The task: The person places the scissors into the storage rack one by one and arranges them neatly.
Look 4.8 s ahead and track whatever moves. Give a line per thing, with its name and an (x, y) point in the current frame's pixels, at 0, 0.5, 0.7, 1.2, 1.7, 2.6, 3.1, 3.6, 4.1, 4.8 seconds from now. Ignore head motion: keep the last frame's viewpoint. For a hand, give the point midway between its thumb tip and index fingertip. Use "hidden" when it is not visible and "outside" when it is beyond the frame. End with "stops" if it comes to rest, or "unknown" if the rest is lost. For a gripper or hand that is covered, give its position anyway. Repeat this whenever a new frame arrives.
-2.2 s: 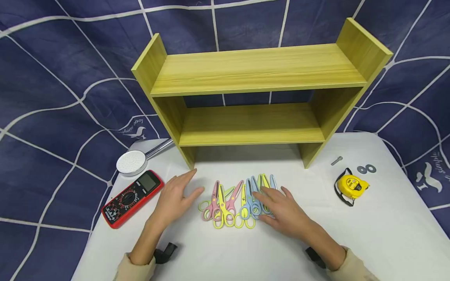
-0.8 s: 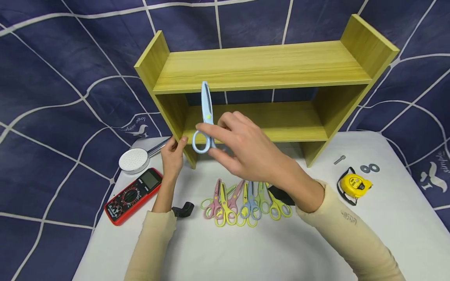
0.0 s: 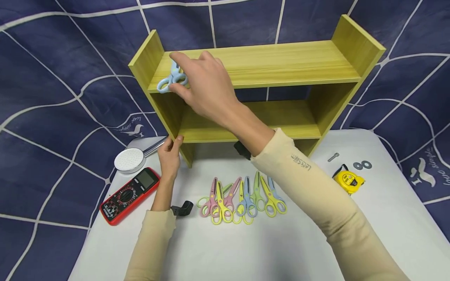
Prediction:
pink craft scissors: (212, 200) (212, 200) (212, 200) (212, 200) (211, 200) (210, 188) (199, 124) (196, 92) (199, 73) (200, 71)
right hand: (165, 69) (167, 78) (188, 136) (206, 216) (207, 212) (207, 205) (192, 142) (197, 100) (198, 73) (205, 145)

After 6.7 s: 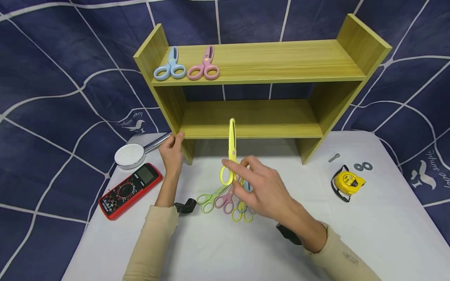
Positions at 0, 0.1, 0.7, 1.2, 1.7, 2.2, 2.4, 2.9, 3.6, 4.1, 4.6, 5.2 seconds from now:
yellow craft scissors: (232, 155) (238, 139) (254, 82) (250, 63) stops
blue craft scissors: (248, 198) (248, 198) (248, 198) (248, 198) (248, 198) (247, 192) (246, 194) (249, 198) (264, 149) (286, 100) (289, 69) (277, 63)
right hand: (227, 174) (233, 158) (264, 77) (256, 51) (243, 140) (240, 208) (242, 212) (243, 213) (254, 166) (283, 113) (299, 65) (287, 55)

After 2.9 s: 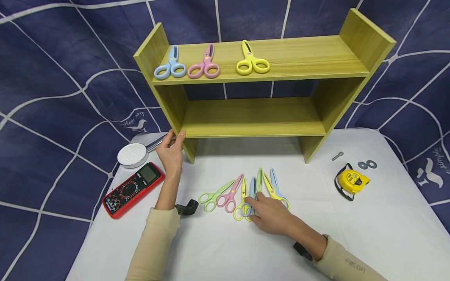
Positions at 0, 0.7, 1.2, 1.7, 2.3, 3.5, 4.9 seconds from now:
blue craft scissors: (251, 197) (264, 148) (287, 97) (290, 66) (278, 60) (270, 61) (273, 59)
right hand: (246, 212) (255, 165) (284, 111) (300, 61) (288, 52) (280, 72) (241, 216)

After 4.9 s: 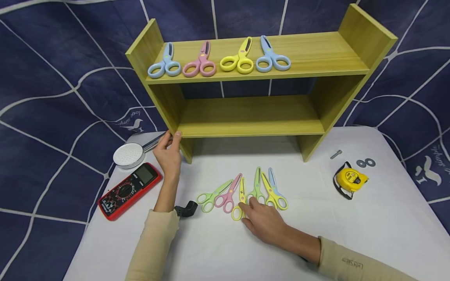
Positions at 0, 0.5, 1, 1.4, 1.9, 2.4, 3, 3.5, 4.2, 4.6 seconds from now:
yellow craft scissors: (241, 201) (242, 205) (265, 164) (314, 96) (313, 61) (311, 56) stops
yellow craft scissors: (272, 194) (272, 194) (272, 194) (272, 194) (272, 194) (272, 194) (269, 193) (271, 196) (236, 167) (217, 146)
right hand: (240, 216) (243, 221) (264, 179) (317, 108) (332, 50) (328, 75) (267, 207) (271, 213) (230, 186) (211, 159)

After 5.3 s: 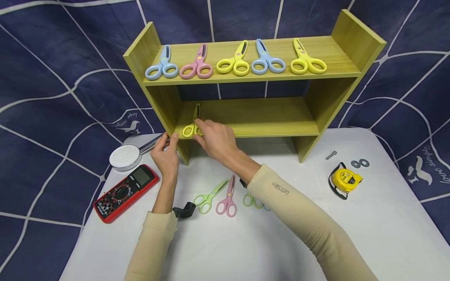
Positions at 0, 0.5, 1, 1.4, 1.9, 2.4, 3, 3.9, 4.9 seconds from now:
pink craft scissors: (229, 198) (229, 198) (229, 196) (227, 203) (224, 159) (217, 137) (215, 122) stops
green craft scissors: (210, 197) (210, 197) (210, 197) (210, 197) (210, 197) (210, 197) (210, 197) (211, 195) (224, 196)
right hand: (190, 129) (204, 178) (224, 215) (224, 219) (219, 173) (217, 142) (217, 132) (199, 208) (218, 211)

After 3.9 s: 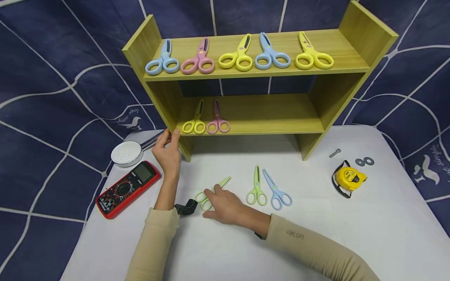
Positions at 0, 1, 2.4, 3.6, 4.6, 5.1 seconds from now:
green craft scissors: (212, 193) (225, 194) (241, 128) (242, 119) stops
green craft scissors: (257, 189) (257, 189) (257, 189) (256, 187) (254, 194) (262, 156)
right hand: (201, 206) (220, 209) (242, 130) (251, 205) (249, 207) (256, 171)

